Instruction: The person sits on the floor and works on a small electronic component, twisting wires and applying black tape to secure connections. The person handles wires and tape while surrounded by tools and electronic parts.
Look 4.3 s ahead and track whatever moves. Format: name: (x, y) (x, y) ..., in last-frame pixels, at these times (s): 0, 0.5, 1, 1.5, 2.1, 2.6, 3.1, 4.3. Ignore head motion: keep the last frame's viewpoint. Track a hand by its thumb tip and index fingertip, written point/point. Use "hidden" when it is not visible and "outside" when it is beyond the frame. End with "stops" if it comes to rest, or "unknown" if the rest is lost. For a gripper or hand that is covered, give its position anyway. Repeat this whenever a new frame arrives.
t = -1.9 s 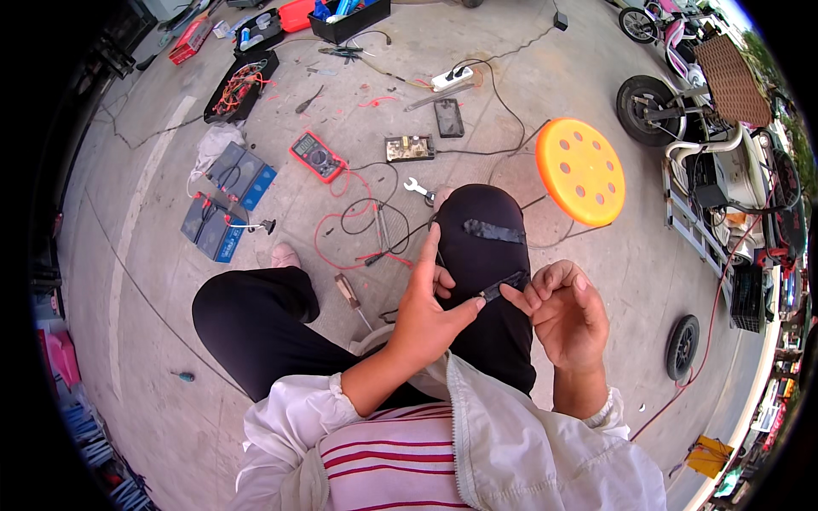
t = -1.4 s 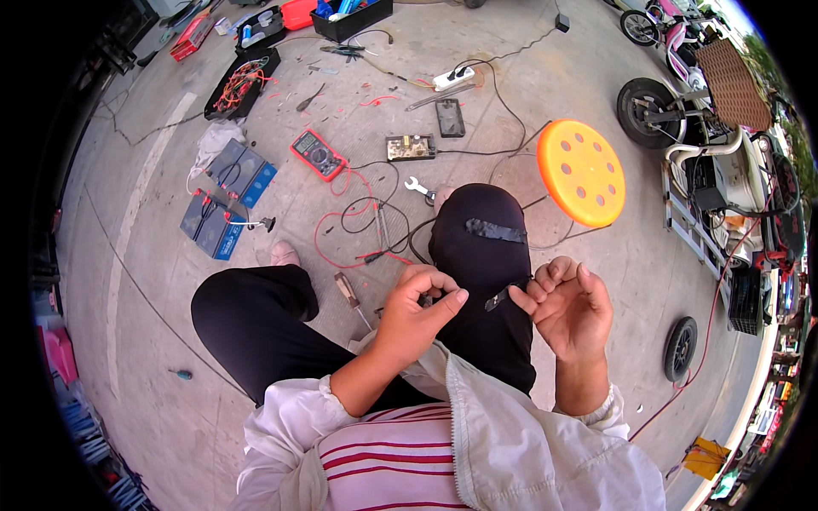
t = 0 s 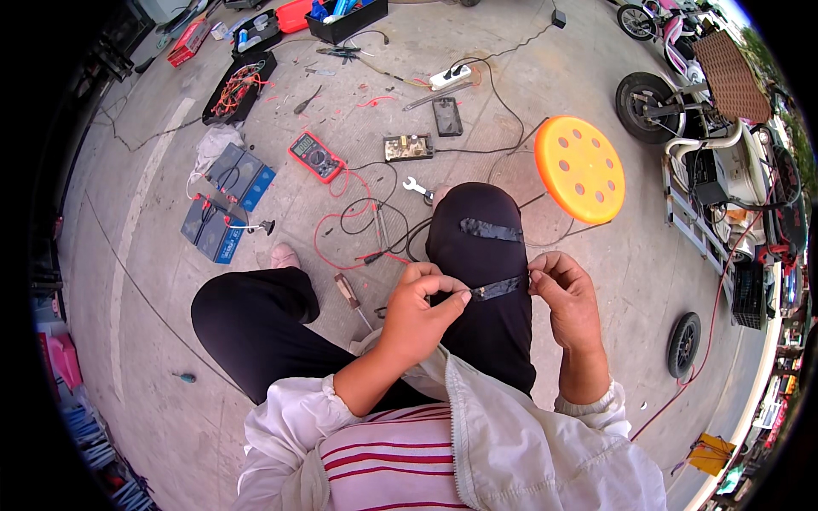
short black cable: (383, 310) (388, 303) (393, 295) (379, 293) (383, 293) (368, 298) (275, 339) (292, 331)
black power cord with plug: (409, 240) (410, 239) (401, 226) (391, 229) (390, 229) (376, 235) (381, 267) (341, 274)
left hand: (465, 299)/(463, 291) (458, 295)/(461, 289) (333, 249)/(370, 241) (305, 252)/(350, 240) (309, 255)/(354, 243) (282, 256)/(331, 238) (305, 335)/(278, 275) (306, 322)/(312, 330)
right hand: (536, 273)/(535, 269) (528, 276)/(528, 278) (531, 278)/(532, 277) (534, 276)/(534, 276) (544, 270)/(534, 269) (563, 274)/(564, 253) (311, 316)/(297, 296) (315, 306)/(308, 310)

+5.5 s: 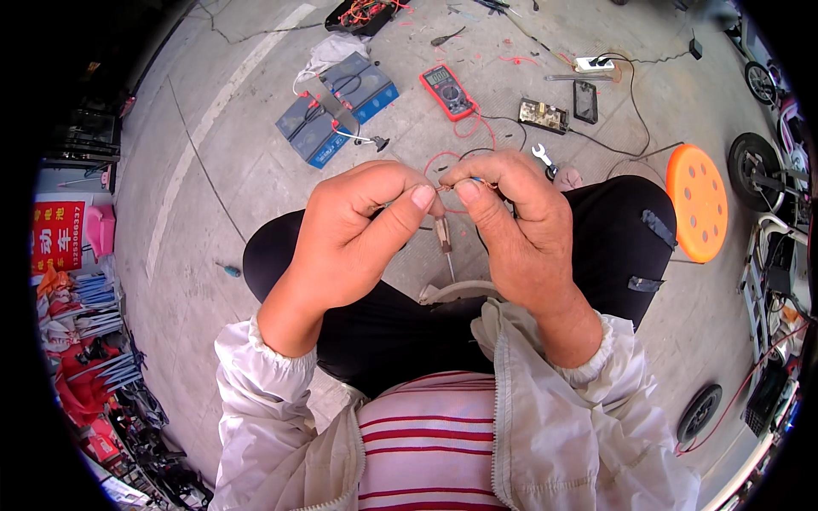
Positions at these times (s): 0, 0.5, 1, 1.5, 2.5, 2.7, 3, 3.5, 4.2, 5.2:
short black cable: (432, 194) (329, 210) (297, 210) (269, 209) (268, 210) (267, 210) (274, 195) (337, 186) (452, 203) (472, 266)
black power cord with plug: (486, 189) (496, 270) (495, 265) (479, 268) (494, 280) (496, 282) (492, 272) (495, 268) (509, 271) (500, 248)
left hand: (424, 195)/(427, 208) (133, 189)/(158, 177) (102, 237)/(114, 229) (135, 195)/(157, 187) (103, 282)/(105, 275) (106, 276)/(108, 270) (133, 237)/(140, 219) (202, 212)/(229, 188) (444, 199)/(459, 180) (478, 176)/(480, 168)
right hand: (466, 185)/(457, 180) (504, 182)/(488, 183) (510, 183)/(497, 186) (514, 182)/(500, 183) (437, 236)/(433, 240) (434, 242)/(431, 247) (451, 223)/(447, 228) (494, 190)/(485, 200) (478, 204)/(470, 210) (500, 176)/(485, 170)

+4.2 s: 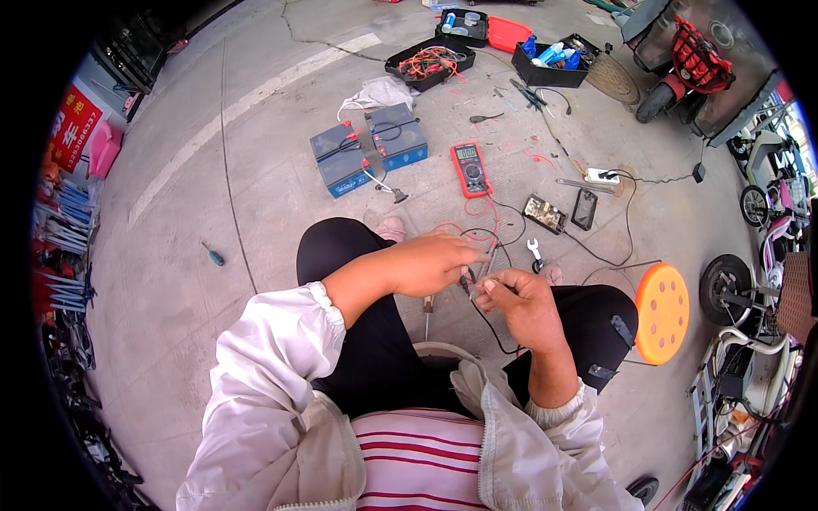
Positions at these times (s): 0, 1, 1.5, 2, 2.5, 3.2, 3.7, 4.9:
short black cable: (468, 275) (472, 329) (477, 330) (473, 330) (470, 330) (453, 330) (450, 342) (456, 320)
black power cord with plug: (498, 340) (499, 320) (502, 323) (496, 325) (487, 323) (468, 344) (464, 352) (449, 270)
left hand: (463, 270)/(478, 258) (497, 261)/(500, 255) (504, 269)/(505, 263) (506, 270)/(509, 265) (502, 267)/(507, 266) (482, 313)/(490, 314) (475, 321)/(472, 320) (468, 330)/(467, 321)
right hand: (489, 282)/(480, 285) (515, 266)/(505, 258) (519, 267)/(514, 267) (522, 271)/(514, 271) (502, 288)/(510, 279) (499, 316)/(495, 306) (493, 326)/(490, 316) (484, 332)/(487, 327)

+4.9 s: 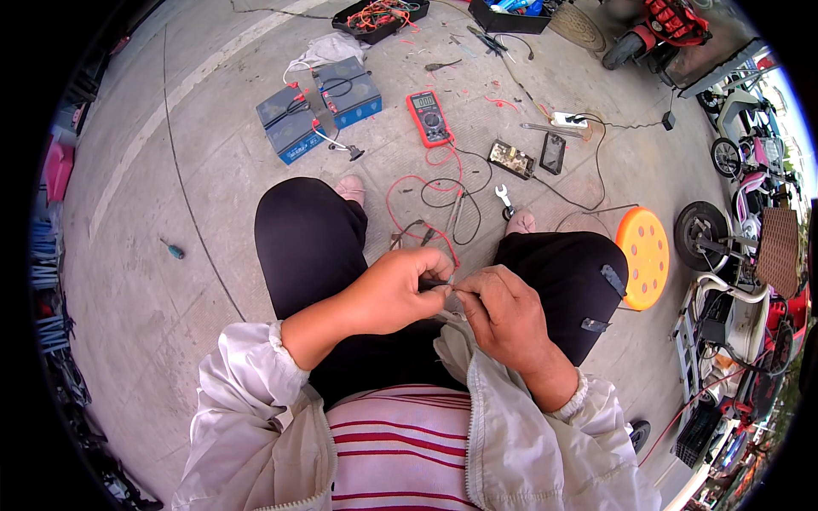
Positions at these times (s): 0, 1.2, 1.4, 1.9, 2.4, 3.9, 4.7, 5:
short black cable: (429, 284) (424, 273) (427, 277) (423, 275) (434, 281) (448, 255) (428, 296) (451, 262)
black power cord with plug: (414, 227) (420, 230) (421, 230) (417, 231) (408, 228) (476, 285) (467, 285) (459, 309)
left hand: (443, 293)/(441, 283) (439, 282)/(435, 271) (440, 285)/(436, 275) (440, 286)/(437, 273) (442, 284)/(440, 272) (467, 263)/(468, 254) (451, 261)/(454, 250) (460, 269)/(465, 250)
right hand: (462, 294)/(466, 288) (458, 290)/(463, 276) (456, 288)/(461, 276) (460, 291)/(461, 277) (466, 269)/(460, 290) (477, 270)/(488, 263) (469, 274)/(473, 257) (475, 271)/(477, 257)

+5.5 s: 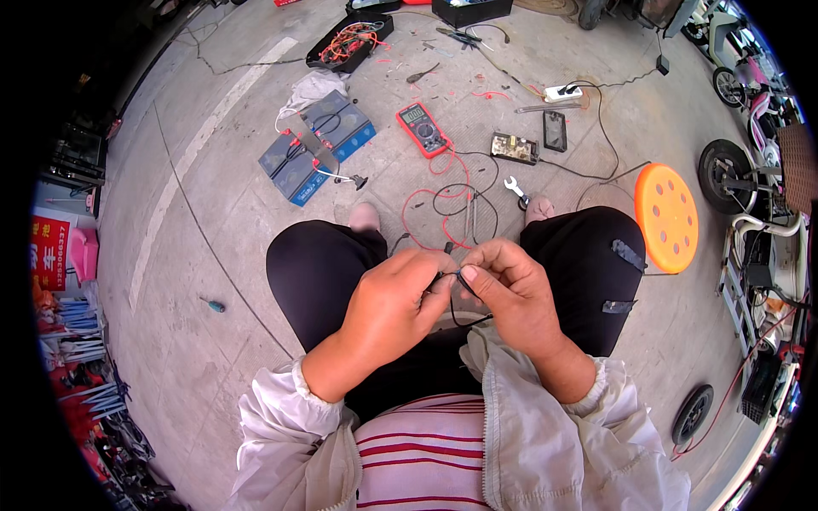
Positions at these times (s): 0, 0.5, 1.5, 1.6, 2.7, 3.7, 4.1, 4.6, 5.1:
short black cable: (433, 284) (432, 286) (432, 317) (433, 318) (428, 319) (424, 330) (439, 319) (446, 302) (446, 322)
black power cord with plug: (458, 319) (458, 321) (459, 319) (459, 319) (461, 319) (461, 265) (478, 275) (469, 269) (504, 298)
left hand: (444, 280)/(450, 264) (447, 282)/(447, 269) (449, 283)/(458, 279) (450, 284)/(458, 280) (449, 285)/(450, 292) (456, 308)/(455, 308) (453, 290)/(459, 299) (452, 295)/(451, 294) (461, 290)/(459, 291)
right hand: (469, 272)/(467, 268) (468, 273)/(467, 271) (465, 276)/(462, 271) (464, 276)/(462, 272) (464, 276)/(463, 274) (461, 298)/(459, 293) (468, 288)/(466, 282) (480, 289)/(478, 268) (630, 316)/(635, 298)

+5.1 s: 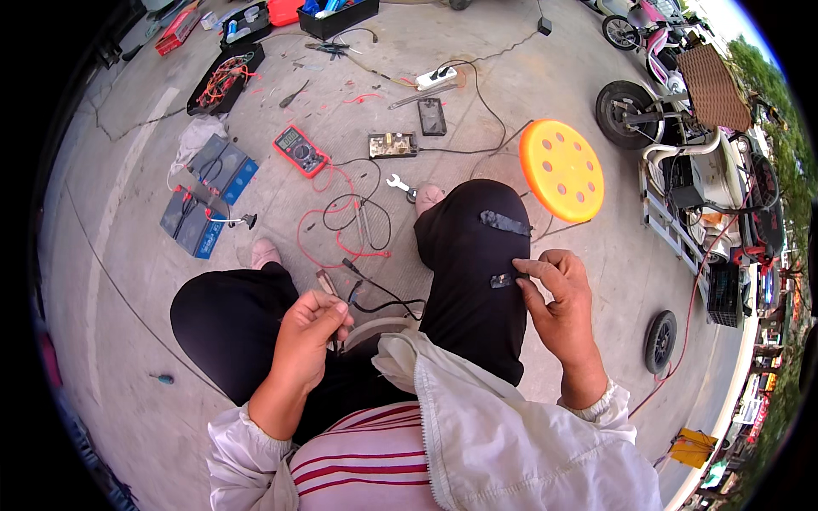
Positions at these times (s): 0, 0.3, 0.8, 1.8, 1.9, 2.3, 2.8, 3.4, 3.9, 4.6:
black electrical tape strip: (506, 280) (515, 283) (356, 309) (355, 323) (354, 323) (351, 322) (355, 319) (348, 315) (343, 306) (340, 303)
black power cord with plug: (387, 301) (387, 303) (349, 282) (351, 289) (352, 289) (351, 291) (351, 289) (351, 286) (363, 286) (364, 284)
left hand: (341, 305)/(342, 307) (339, 301)/(340, 306) (336, 302)/(334, 295) (338, 309)/(331, 290) (334, 307)/(328, 289) (339, 309)/(331, 290) (337, 312)/(332, 291) (338, 311)/(344, 296) (329, 296)/(324, 292) (329, 299)/(337, 302)
right hand: (528, 283)/(525, 264) (523, 288)/(526, 277) (364, 317)/(365, 306) (365, 318)/(365, 319) (365, 316)/(365, 317) (360, 326)/(363, 319) (368, 314)/(363, 317) (357, 316)/(354, 317) (352, 304)/(350, 318) (350, 304)/(350, 314)

